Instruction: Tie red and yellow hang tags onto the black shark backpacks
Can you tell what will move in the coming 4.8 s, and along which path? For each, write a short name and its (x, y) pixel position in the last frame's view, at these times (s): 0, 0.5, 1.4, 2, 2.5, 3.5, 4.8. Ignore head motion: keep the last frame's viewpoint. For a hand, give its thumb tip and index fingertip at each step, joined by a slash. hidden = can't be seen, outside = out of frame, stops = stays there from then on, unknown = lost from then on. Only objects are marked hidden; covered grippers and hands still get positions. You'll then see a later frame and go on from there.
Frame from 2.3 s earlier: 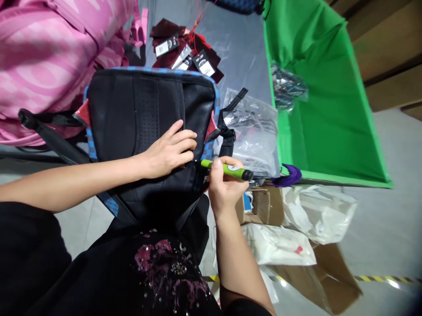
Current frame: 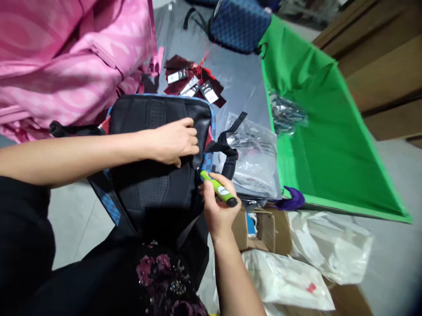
blue checkered backpack with black back panel: (158, 167) (166, 218) (167, 208) (162, 202) (160, 204) (158, 201) (168, 208)
lime green pen-shaped tool: (218, 188) (198, 220) (187, 202) (177, 188) (177, 189) (172, 187) (163, 189)
left hand: (182, 164)/(185, 158) (175, 208)/(166, 198) (164, 179)/(193, 151) (164, 172)/(189, 146) (165, 170)/(188, 146) (166, 170)/(187, 147) (144, 179)/(166, 137)
right hand: (204, 182)/(206, 175) (184, 213)/(182, 203) (180, 203)/(177, 193) (174, 192)/(169, 182) (172, 190)/(166, 183) (168, 186)/(165, 182) (157, 187)/(154, 181)

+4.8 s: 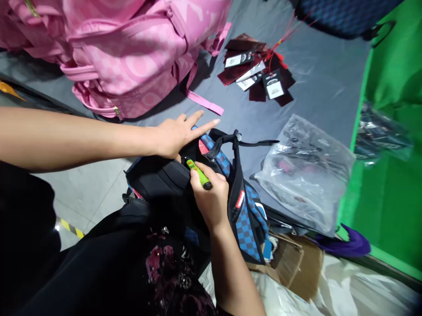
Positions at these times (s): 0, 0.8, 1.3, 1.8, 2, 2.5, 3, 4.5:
blue checkered backpack with black back panel: (196, 195) (200, 191) (196, 191) (190, 190) (190, 189) (188, 185) stops
lime green pen-shaped tool: (198, 174) (188, 168) (189, 166) stops
left hand: (179, 159)/(217, 120) (171, 144)/(214, 122) (171, 141)/(212, 118) (171, 142)/(211, 121) stops
right hand: (194, 170)/(191, 163) (183, 166)/(180, 158) (182, 162)/(180, 156) (181, 162)/(179, 156) stops

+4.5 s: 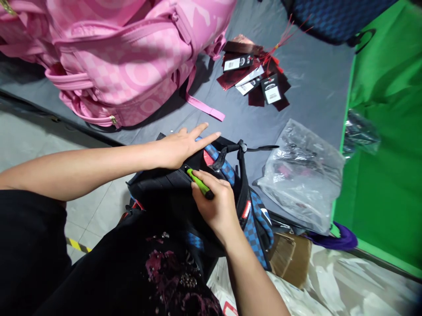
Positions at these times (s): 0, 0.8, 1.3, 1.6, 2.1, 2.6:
blue checkered backpack with black back panel: (199, 200) (204, 201) (210, 200) (204, 199) (202, 219) (193, 208)
lime green pen-shaped tool: (199, 183) hidden hidden hidden hidden (260, 220)
black card tag with pink bear: hidden hidden hidden (298, 222) (246, 220) (221, 183)
left hand: (182, 155)/(222, 132) (185, 154)/(220, 134) (186, 156)/(222, 133) (185, 158)/(221, 133) (207, 192)/(214, 175) (189, 204)/(188, 177)
right hand: (193, 181)/(187, 170) (294, 189)/(295, 182) (292, 187)/(283, 180) (312, 228)/(301, 225) (271, 228)/(252, 223) (234, 196)/(226, 197)

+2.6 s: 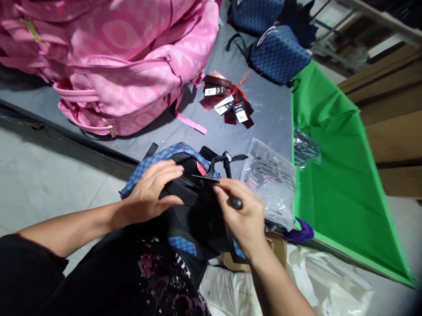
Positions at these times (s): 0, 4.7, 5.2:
blue checkered backpack with black back panel: (185, 202) outside outside
lime green pen-shaped tool: (234, 203) hidden (325, 133)

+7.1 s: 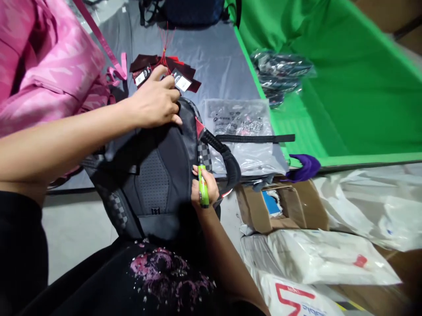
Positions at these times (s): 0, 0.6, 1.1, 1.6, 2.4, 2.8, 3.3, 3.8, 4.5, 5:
lime green pen-shaped tool: (203, 184) (222, 159) (211, 160) (211, 179) (162, 215) (165, 214) (187, 179) (175, 152) (174, 151) (169, 166)
black and gray checkered shark backpack: (158, 171) (149, 161) (149, 158) (145, 167) (134, 211) (144, 202) (145, 198) (152, 196) (152, 191) (150, 191)
left hand: (187, 136)/(173, 123) (181, 163)/(180, 164) (180, 161)/(180, 166) (172, 156)/(166, 147) (141, 174)/(150, 142) (145, 166)/(159, 131) (155, 165)/(173, 130) (155, 165)/(168, 128) (161, 162)/(172, 126) (159, 162)/(169, 125)
right hand: (194, 180)/(200, 171) (201, 155)/(202, 164) (192, 158)/(193, 164) (194, 172)/(193, 165) (154, 205)/(144, 200) (155, 211)/(152, 196) (172, 171)/(174, 157) (166, 166)/(169, 141) (166, 163)/(170, 139) (163, 167)/(164, 168)

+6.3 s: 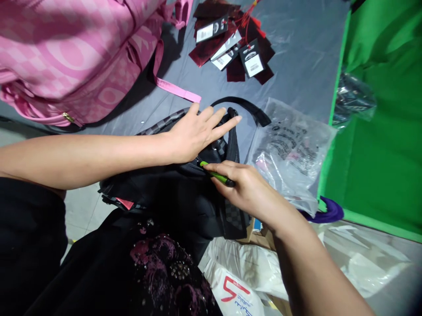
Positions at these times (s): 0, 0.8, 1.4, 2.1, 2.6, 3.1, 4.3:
lime green pen-shaped tool: (216, 173) (211, 174) (213, 177) (209, 177) (188, 169) (170, 163) (171, 166)
black and gray checkered shark backpack: (175, 180) (175, 180) (174, 180) (177, 182) (188, 193) (182, 192) (169, 187)
left hand: (203, 152)/(240, 118) (202, 150)/(239, 120) (202, 146)/(237, 119) (178, 155)/(219, 103) (158, 147)/(199, 107) (145, 143)/(185, 95) (146, 140)/(185, 102)
right hand: (212, 177)/(200, 168) (208, 177)/(198, 166) (205, 175)/(199, 164) (204, 176)/(196, 165) (183, 169)/(176, 158) (168, 166)/(159, 155) (164, 160)/(162, 152)

